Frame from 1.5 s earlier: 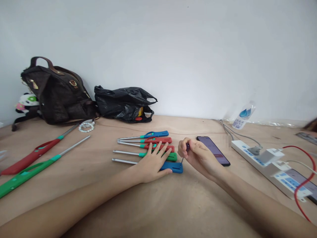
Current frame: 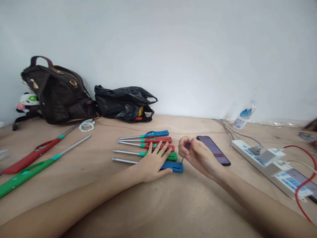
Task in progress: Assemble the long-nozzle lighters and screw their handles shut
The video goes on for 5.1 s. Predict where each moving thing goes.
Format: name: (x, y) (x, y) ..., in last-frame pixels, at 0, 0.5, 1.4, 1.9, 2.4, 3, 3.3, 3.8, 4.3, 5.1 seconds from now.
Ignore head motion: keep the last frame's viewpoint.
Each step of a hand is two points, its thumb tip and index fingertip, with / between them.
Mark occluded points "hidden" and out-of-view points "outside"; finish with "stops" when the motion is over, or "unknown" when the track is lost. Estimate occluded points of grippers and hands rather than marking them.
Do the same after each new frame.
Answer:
small screwdriver with purple-red handle: (186, 150) (186, 151) (204, 154) (200, 151) (194, 153) (181, 146) (179, 144) stops
right hand: (190, 140)/(185, 147) (189, 143)/(186, 146) (178, 164)/(180, 168) (184, 162)/(181, 166) (192, 155)/(194, 158) (185, 135)/(188, 144) (182, 131)/(183, 139) (181, 130)/(178, 137) (180, 132)/(177, 136) (181, 130)/(179, 136)

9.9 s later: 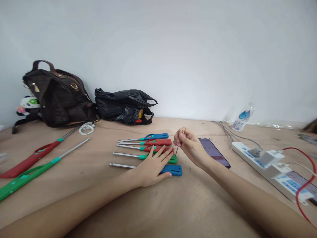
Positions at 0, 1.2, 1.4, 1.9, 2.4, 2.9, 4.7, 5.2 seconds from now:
small screwdriver with purple-red handle: (179, 143) (202, 152) (200, 150) (201, 148) (200, 148) (197, 144) (183, 146) (182, 143)
right hand: (179, 134)/(180, 137) (175, 154)/(174, 154) (176, 154)/(173, 153) (176, 154)/(175, 154) (175, 155)/(173, 154) (177, 155)/(173, 153) (181, 148)/(183, 152) (180, 144)/(178, 148)

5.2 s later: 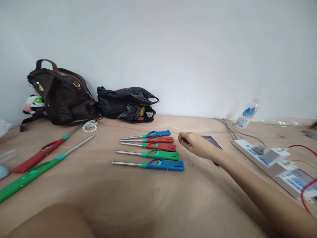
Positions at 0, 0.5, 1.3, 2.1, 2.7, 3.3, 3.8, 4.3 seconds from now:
small screwdriver with purple-red handle: (184, 140) (183, 136) (176, 133) (177, 135) (178, 134) (177, 133) (175, 134) (176, 136)
right hand: (182, 141)/(180, 145) (181, 131)/(180, 135) (171, 130)/(177, 129) (179, 126)/(178, 128) (181, 122)/(179, 129) (180, 122)/(179, 127) (177, 124)/(176, 129) (178, 123)/(177, 129)

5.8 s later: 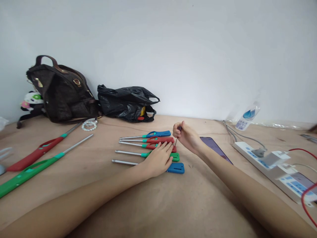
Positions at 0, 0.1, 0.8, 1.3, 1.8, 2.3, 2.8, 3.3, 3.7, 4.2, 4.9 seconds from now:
right hand: (181, 122)/(178, 130) (179, 123)/(179, 128) (179, 124)/(179, 128) (179, 123)/(177, 130) (181, 122)/(178, 129) (180, 122)/(178, 128) (179, 124)/(178, 129) (181, 121)/(177, 127) (181, 122)/(176, 127) (184, 118)/(177, 124) (175, 145)/(173, 147)

